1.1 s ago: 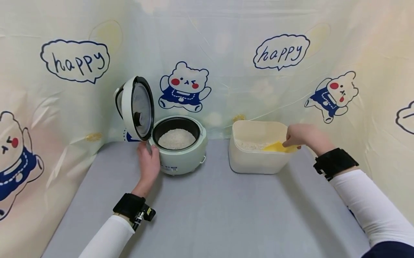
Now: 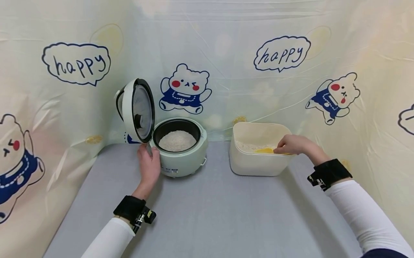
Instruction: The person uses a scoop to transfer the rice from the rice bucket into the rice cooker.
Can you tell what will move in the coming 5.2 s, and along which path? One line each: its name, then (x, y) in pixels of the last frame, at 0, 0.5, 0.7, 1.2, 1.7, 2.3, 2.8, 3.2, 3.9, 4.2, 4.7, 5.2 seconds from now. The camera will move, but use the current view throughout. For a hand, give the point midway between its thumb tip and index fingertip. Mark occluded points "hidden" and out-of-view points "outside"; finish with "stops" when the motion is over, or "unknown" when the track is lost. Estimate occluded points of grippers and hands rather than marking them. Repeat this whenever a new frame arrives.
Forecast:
yellow plastic rice scoop: (268, 150) (263, 150) (263, 150) (264, 143) (262, 141) (262, 135) (252, 130) (231, 124) (201, 123) (200, 121) (201, 119) (195, 115)
right hand: (269, 153) (265, 152) (265, 152) (273, 146) (272, 144) (270, 141) (259, 134) (240, 127) (210, 121) (207, 120) (206, 116) (202, 115)

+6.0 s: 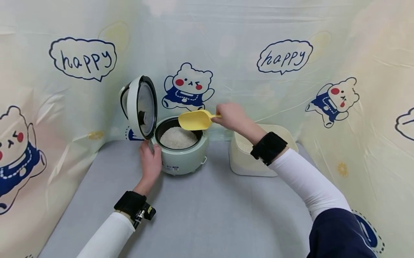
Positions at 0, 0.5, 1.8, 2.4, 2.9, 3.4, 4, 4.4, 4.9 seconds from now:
yellow plastic rice scoop: (200, 120) (220, 120) (258, 144) (255, 133) (268, 144) (266, 146) (261, 147) (260, 146) (263, 139)
right hand: (209, 119) (231, 125) (267, 147) (267, 146) (277, 149) (271, 149) (264, 151) (264, 150) (273, 145)

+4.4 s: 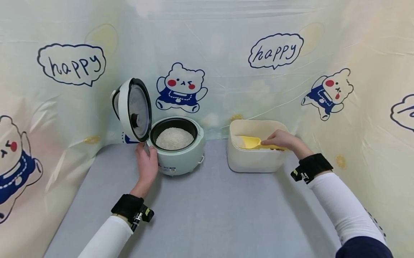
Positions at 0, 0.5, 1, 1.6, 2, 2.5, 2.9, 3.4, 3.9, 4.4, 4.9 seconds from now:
yellow plastic rice scoop: (256, 143) (258, 137) (260, 130) (241, 125) (214, 126) (199, 127) (196, 127) (194, 123) (194, 123) (200, 131) (221, 159)
right hand: (259, 147) (268, 142) (270, 139) (251, 133) (226, 130) (207, 128) (204, 126) (202, 124) (204, 124) (211, 141) (230, 172)

